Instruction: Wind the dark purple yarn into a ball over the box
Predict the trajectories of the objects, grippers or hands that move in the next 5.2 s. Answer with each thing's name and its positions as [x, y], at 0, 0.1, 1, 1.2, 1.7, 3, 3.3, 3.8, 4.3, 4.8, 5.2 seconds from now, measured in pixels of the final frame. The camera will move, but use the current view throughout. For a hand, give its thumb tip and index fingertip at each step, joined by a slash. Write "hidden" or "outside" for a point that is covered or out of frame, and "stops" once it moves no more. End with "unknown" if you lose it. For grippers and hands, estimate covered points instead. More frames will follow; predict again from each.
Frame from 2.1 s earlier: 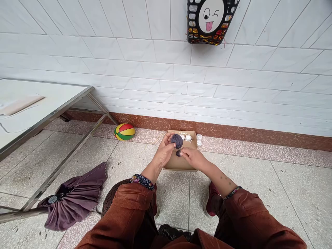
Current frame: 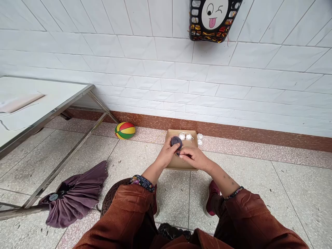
large dark purple yarn ball: [176, 144] [179, 145] [184, 147] [176, 142] [187, 153] [181, 142] [174, 134] [186, 151] [174, 136] [183, 145] [179, 139]
small dark purple yarn ball: [178, 153] [178, 153] [178, 153] [178, 153] hidden [169, 155] [168, 154] [168, 154] [168, 154] [170, 159] [170, 158]
left hand: [180, 144]/[178, 137] [182, 145]/[181, 137] [184, 148]/[183, 135] [178, 142]/[174, 134] [188, 157]/[187, 141] [180, 146]/[180, 126] [174, 134]/[169, 124] [185, 155]/[188, 136] [174, 135]/[171, 126] [184, 151]/[183, 134] [177, 141]/[176, 126]
right hand: [180, 156]/[181, 158] [181, 155]/[181, 158] [189, 142]/[188, 146] [180, 153]/[180, 156] [193, 140]/[192, 144] [189, 137]/[188, 141] [175, 156]/[175, 159] [191, 136]/[190, 140] [181, 150]/[181, 153] [190, 137]/[188, 141] [187, 141]/[187, 145]

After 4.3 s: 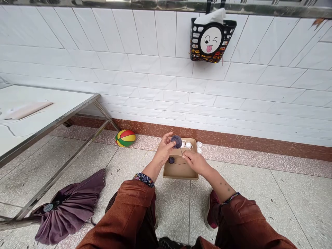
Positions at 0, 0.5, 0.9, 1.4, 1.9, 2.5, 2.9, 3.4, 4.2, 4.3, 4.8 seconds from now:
large dark purple yarn ball: [176, 142] [185, 152] [181, 146] [180, 147] [187, 151] [183, 150] [183, 147] [178, 146] [179, 146] [180, 147] [185, 150]
small dark purple yarn ball: [171, 160] [173, 164] [173, 165] [170, 168] [172, 170] [181, 167] [188, 164] hidden hidden hidden [190, 173]
left hand: [176, 142]/[173, 133] [186, 157]/[185, 140] [180, 147]/[178, 133] [182, 149]/[177, 136] [186, 153]/[185, 137] [185, 152]/[182, 139] [181, 148]/[180, 134] [178, 146]/[176, 136] [180, 147]/[175, 135] [181, 149]/[176, 135] [183, 152]/[184, 137]
right hand: [183, 156]/[183, 159] [192, 144]/[190, 147] [189, 148]/[188, 151] [183, 160]/[181, 161] [191, 145]/[191, 148] [188, 150]/[187, 153] [188, 148]/[188, 152] [183, 162]/[181, 164] [178, 163]/[178, 166] [180, 161]/[179, 164] [188, 150]/[186, 152]

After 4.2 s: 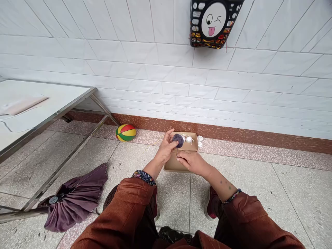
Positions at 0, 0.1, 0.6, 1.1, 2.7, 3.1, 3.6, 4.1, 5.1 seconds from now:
large dark purple yarn ball: [178, 141] [179, 142] [184, 145] [183, 146] [188, 153] [183, 147] [177, 141] [183, 148] [178, 142]
small dark purple yarn ball: hidden hidden [189, 168] [189, 168] [179, 166] [178, 166] [178, 166] [175, 167] [172, 166]
left hand: [179, 141]/[174, 129] [180, 143]/[176, 130] [182, 147]/[183, 131] [184, 149]/[183, 134] [185, 152]/[189, 137] [182, 147]/[186, 138] [181, 143]/[175, 138] [187, 152]/[183, 144] [182, 146]/[178, 138]
right hand: [178, 158]/[178, 161] [179, 157]/[178, 160] [188, 145]/[186, 147] [188, 147]/[187, 150] [192, 139]/[191, 144] [186, 145]/[185, 149] [181, 154]/[181, 159] [186, 146]/[185, 150] [184, 150]/[183, 152]

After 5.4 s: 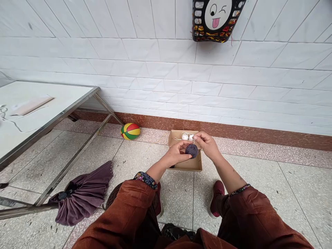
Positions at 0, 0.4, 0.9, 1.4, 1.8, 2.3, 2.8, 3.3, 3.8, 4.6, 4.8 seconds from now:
large dark purple yarn ball: [191, 151] [179, 139] [188, 146] [182, 141] [179, 140] [189, 147] [182, 142] [187, 143] [179, 140] stops
left hand: [193, 157]/[192, 143] [181, 142]/[179, 134] [191, 151]/[189, 141] [184, 144]/[182, 135] [183, 144]/[180, 136] [190, 154]/[190, 137] [185, 147]/[180, 133] [187, 148]/[184, 131] [183, 144]/[177, 131] [181, 141]/[179, 133] [181, 141]/[178, 133]
right hand: [194, 137]/[194, 140] [185, 149]/[185, 153] [193, 140]/[192, 144] [187, 146]/[187, 149] [186, 152]/[186, 157] [192, 139]/[193, 144] [187, 151]/[186, 154] [192, 142]/[192, 146] [186, 154]/[185, 157] [187, 148]/[187, 151] [185, 155]/[185, 158]

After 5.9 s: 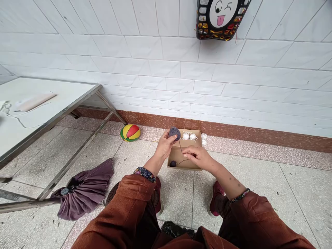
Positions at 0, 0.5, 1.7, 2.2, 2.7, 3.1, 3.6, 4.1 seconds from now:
large dark purple yarn ball: [174, 135] [193, 151] [191, 149] [183, 137] [186, 142] [194, 148] [179, 139] [194, 149]
left hand: [178, 135]/[175, 131] [194, 151]/[197, 142] [194, 155]/[192, 144] [185, 141]/[180, 133] [189, 148]/[185, 138] [194, 155]/[193, 141] [182, 141]/[178, 134] [194, 154]/[193, 138]
right hand: [184, 154]/[182, 156] [199, 137]/[197, 140] [193, 143]/[193, 146] [188, 148]/[188, 151] [191, 147]/[189, 149] [197, 138]/[196, 142] [184, 155]/[184, 160] [196, 139]/[195, 143]

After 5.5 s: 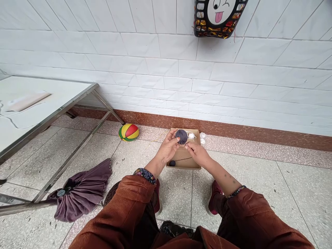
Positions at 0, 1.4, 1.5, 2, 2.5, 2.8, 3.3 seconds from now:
large dark purple yarn ball: [181, 137] [183, 138] [183, 138] [192, 150] [179, 137] [185, 143] [187, 144]
left hand: [180, 138]/[178, 129] [183, 140]/[179, 131] [183, 140]/[179, 131] [190, 151]/[191, 138] [180, 138]/[176, 131] [186, 146]/[183, 135] [185, 147]/[186, 133]
right hand: [186, 147]/[183, 149] [184, 150]/[182, 151] [185, 150]/[182, 151] [194, 138]/[193, 142] [185, 150]/[183, 151] [189, 145]/[186, 147] [192, 140]/[191, 144]

